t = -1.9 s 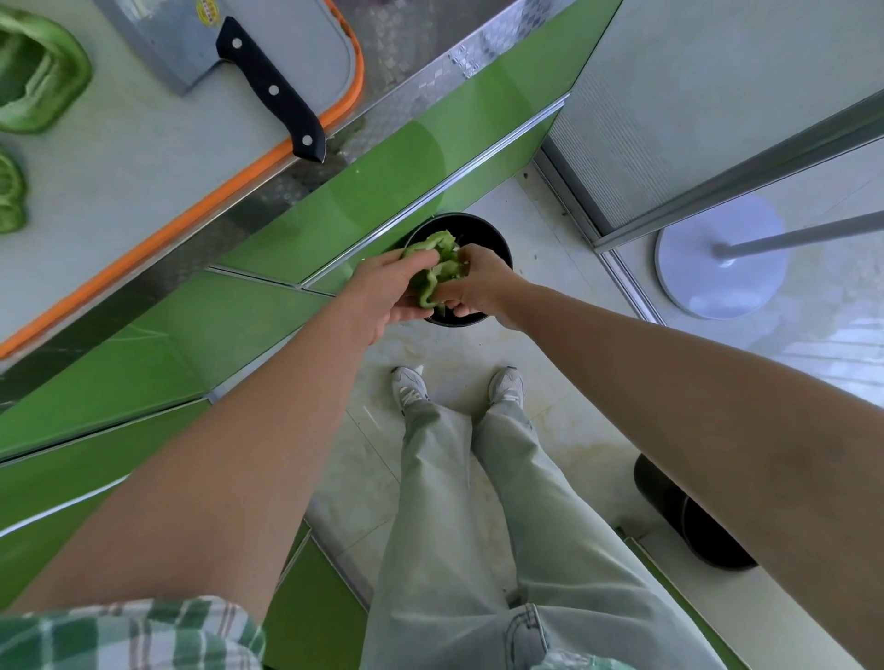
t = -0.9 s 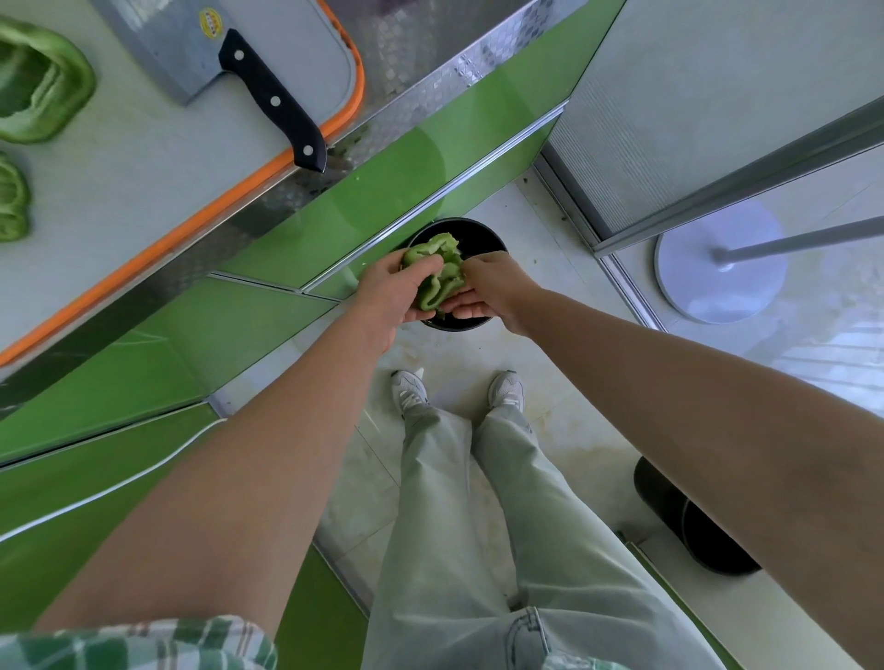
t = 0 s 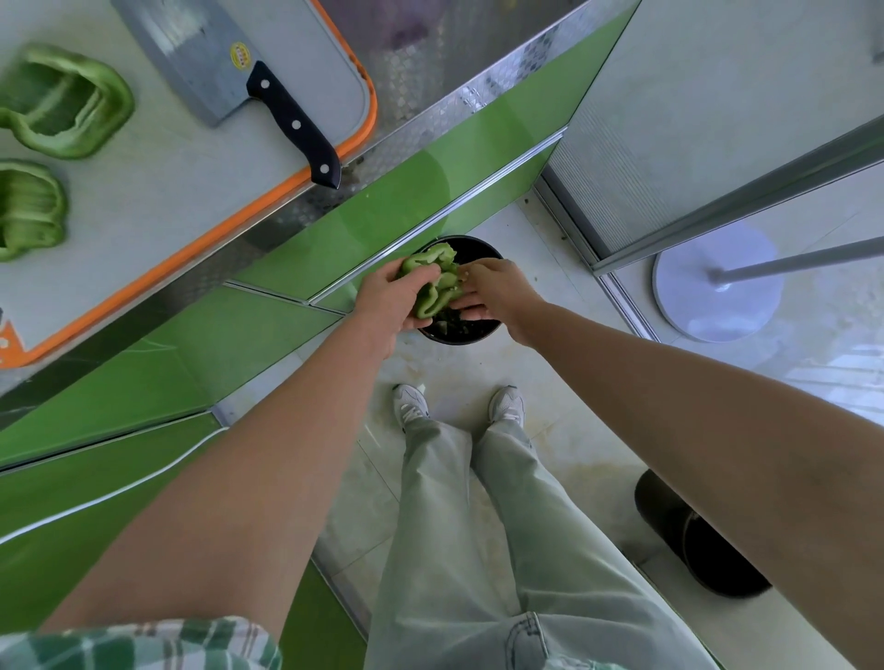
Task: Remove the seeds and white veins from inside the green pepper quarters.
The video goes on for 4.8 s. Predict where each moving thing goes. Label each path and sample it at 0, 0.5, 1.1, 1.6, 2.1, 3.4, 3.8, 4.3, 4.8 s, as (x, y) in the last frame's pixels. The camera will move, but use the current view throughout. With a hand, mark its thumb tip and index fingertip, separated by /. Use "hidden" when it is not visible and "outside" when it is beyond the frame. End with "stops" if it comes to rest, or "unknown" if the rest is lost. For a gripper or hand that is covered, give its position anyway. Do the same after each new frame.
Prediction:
green pepper quarter: (432, 278) (434, 272) (439, 300) (429, 301) (425, 290) (428, 278) (427, 271) (434, 259) (437, 253)
left hand: (439, 271)/(432, 268) (438, 268)/(438, 266) (440, 276)/(440, 286) (432, 268)/(434, 288) (411, 276)/(419, 289) (411, 306)/(414, 264) (416, 297)/(408, 257) (430, 284)/(417, 248) (439, 273)/(418, 236)
right hand: (468, 275)/(455, 278) (450, 281)/(446, 284) (433, 306)/(432, 286) (437, 290)/(426, 285) (482, 271)/(462, 266) (448, 299)/(436, 266) (449, 248)/(432, 246) (460, 248)/(440, 234) (460, 256)/(447, 228)

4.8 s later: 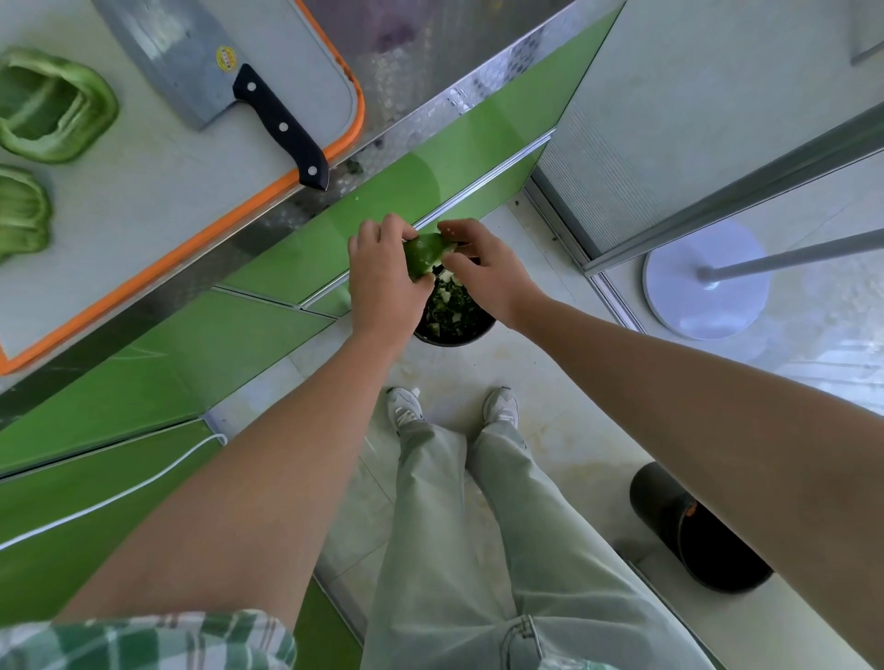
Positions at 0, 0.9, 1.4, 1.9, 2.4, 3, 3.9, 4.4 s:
green pepper quarter: (427, 254) (433, 273) (433, 271) (433, 270) (435, 271) (424, 296) (412, 270) (411, 268)
left hand: (429, 274)/(408, 238) (436, 279)/(440, 276) (417, 277)/(429, 250) (421, 292)/(415, 252) (422, 282)/(438, 266) (422, 268)/(416, 293) (390, 265)/(400, 264) (398, 257)/(409, 264)
right hand: (450, 257)/(437, 230) (431, 261)/(440, 253) (438, 257)/(445, 256) (429, 264)/(438, 257) (434, 288)/(435, 278) (418, 287)/(419, 284) (458, 271)/(459, 260) (419, 266)/(423, 257)

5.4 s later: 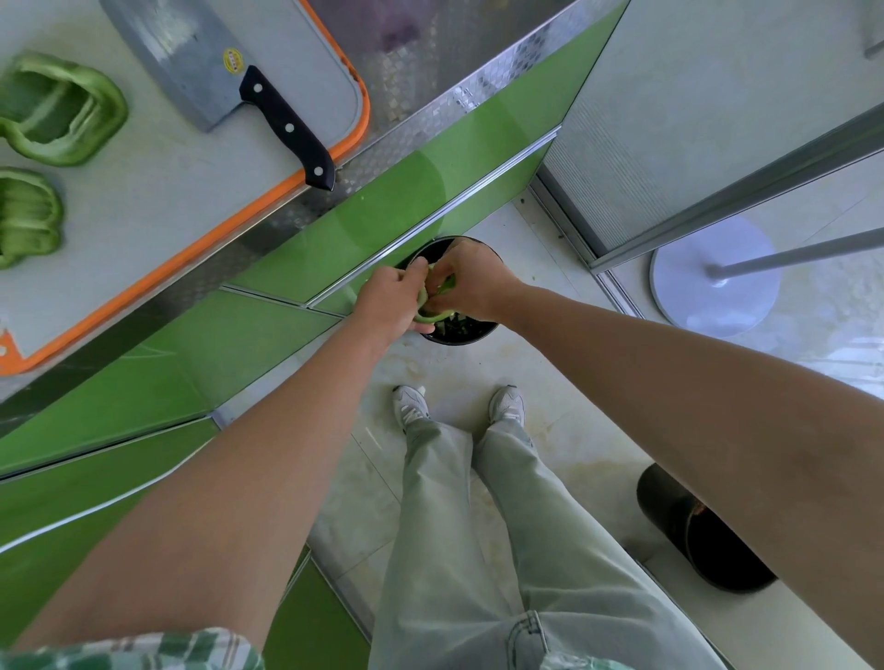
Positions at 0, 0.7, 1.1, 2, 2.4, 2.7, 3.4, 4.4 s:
green pepper quarter: (434, 296) (433, 291) (432, 289) (418, 255) (428, 248) (424, 244) (432, 239) (412, 247)
left hand: (421, 257)/(426, 297) (426, 250)/(427, 290) (431, 250)/(432, 287) (417, 260)/(398, 251) (432, 257)/(410, 241) (434, 255)/(404, 235) (437, 250)/(411, 232) (409, 250)/(404, 246)
right hand: (424, 300)/(424, 293) (441, 283)/(438, 280) (429, 292)/(434, 283) (494, 257)/(467, 257) (431, 269)/(452, 267) (452, 260)/(442, 257) (455, 255)/(447, 253) (443, 255)/(436, 254)

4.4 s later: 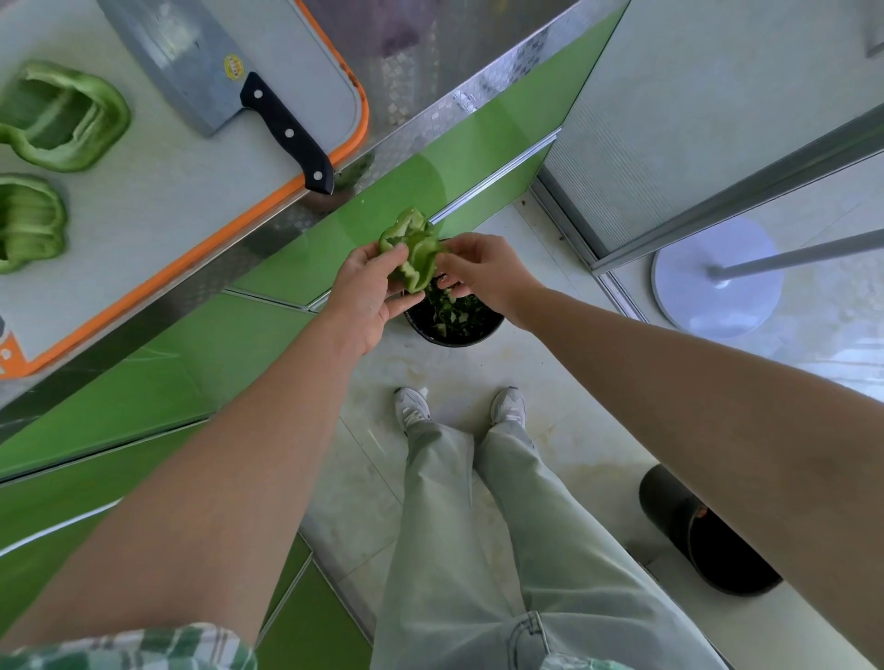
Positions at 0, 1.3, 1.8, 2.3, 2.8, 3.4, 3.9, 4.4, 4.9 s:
green pepper quarter: (412, 250) (423, 288) (425, 298) (425, 294) (428, 277) (409, 262) (419, 258) (427, 265) (412, 267)
left hand: (408, 253)/(404, 249) (411, 234)/(400, 294) (419, 247)/(402, 294) (418, 243)/(418, 282) (420, 247)/(433, 253) (389, 241)/(399, 248) (422, 264)/(408, 241) (416, 257)/(414, 250) (395, 261)/(392, 256)
right hand: (443, 258)/(436, 257) (434, 273)/(424, 293) (432, 274)/(424, 291) (427, 276)/(429, 284) (443, 272)/(436, 255) (429, 250)/(430, 252) (442, 267)/(421, 241) (414, 255)/(422, 253) (442, 291)/(430, 271)

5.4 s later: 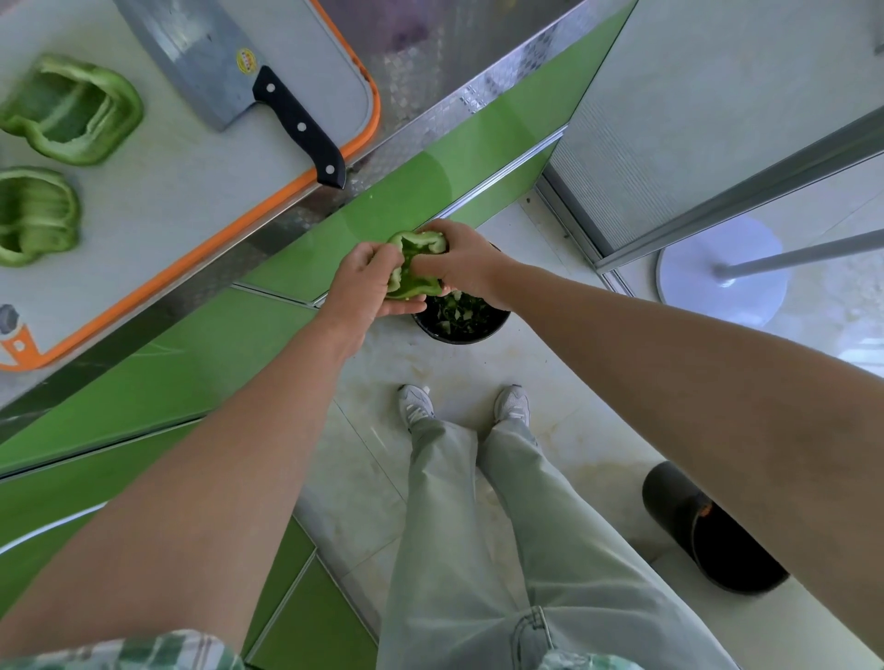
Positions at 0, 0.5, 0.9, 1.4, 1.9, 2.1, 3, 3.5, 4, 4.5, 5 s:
green pepper quarter: (414, 264) (432, 259) (426, 255) (420, 262) (413, 257) (411, 256) (429, 262) (425, 262) (435, 254) stops
left hand: (400, 258)/(403, 263) (422, 250)/(418, 255) (412, 248)/(406, 245) (410, 253)/(400, 256) (405, 254)/(388, 248) (404, 254)/(389, 252) (447, 271)/(427, 246) (422, 255)/(423, 261) (449, 260)/(429, 240) (438, 253)/(435, 253) (448, 260)/(432, 248)
right hand: (415, 266)/(412, 249) (417, 247)/(429, 246) (459, 277)/(442, 264) (413, 248)/(429, 251) (454, 279)/(431, 253) (439, 255)/(432, 244) (447, 244)/(427, 233) (429, 242)/(436, 238) (451, 243)/(433, 230) (435, 232)/(444, 240) (461, 239)/(434, 221)

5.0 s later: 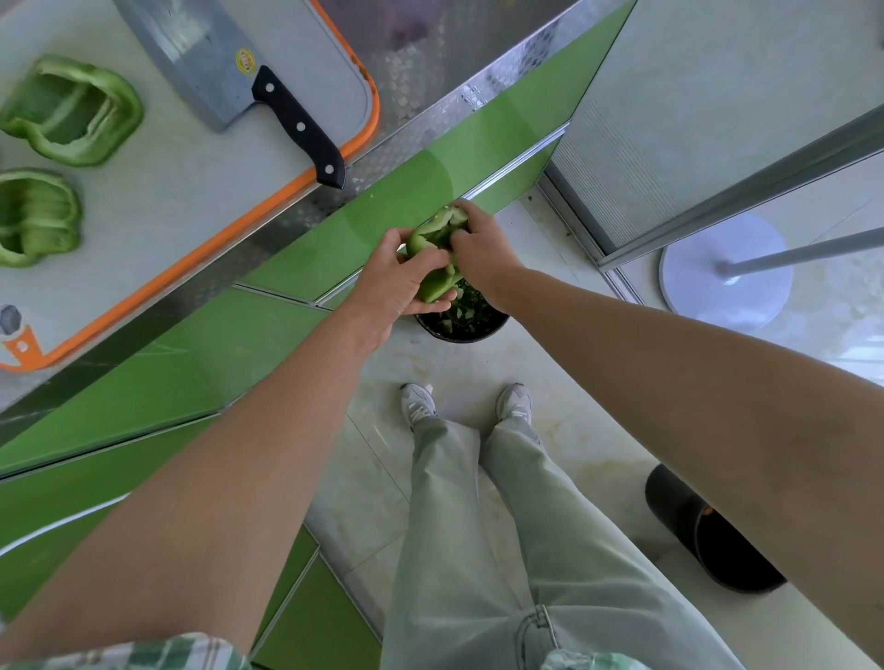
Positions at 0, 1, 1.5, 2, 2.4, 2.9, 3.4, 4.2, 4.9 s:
green pepper quarter: (435, 253) (421, 255) (419, 256) (417, 274) (415, 273) (414, 275) (413, 283) (415, 285) (422, 292)
left hand: (448, 259)/(432, 247) (415, 250)/(420, 256) (414, 256)/(415, 258) (415, 271)/(411, 255) (408, 267)/(415, 272) (403, 262)/(415, 277) (406, 258)/(417, 280) (403, 260)/(402, 285) (407, 265)/(408, 289)
right hand: (461, 238)/(435, 220) (458, 243)/(444, 239) (461, 248)/(448, 242) (419, 243)/(433, 251) (444, 220)/(437, 244) (435, 221)/(434, 240) (416, 263)/(426, 253) (429, 254)/(437, 256) (446, 257)/(457, 266)

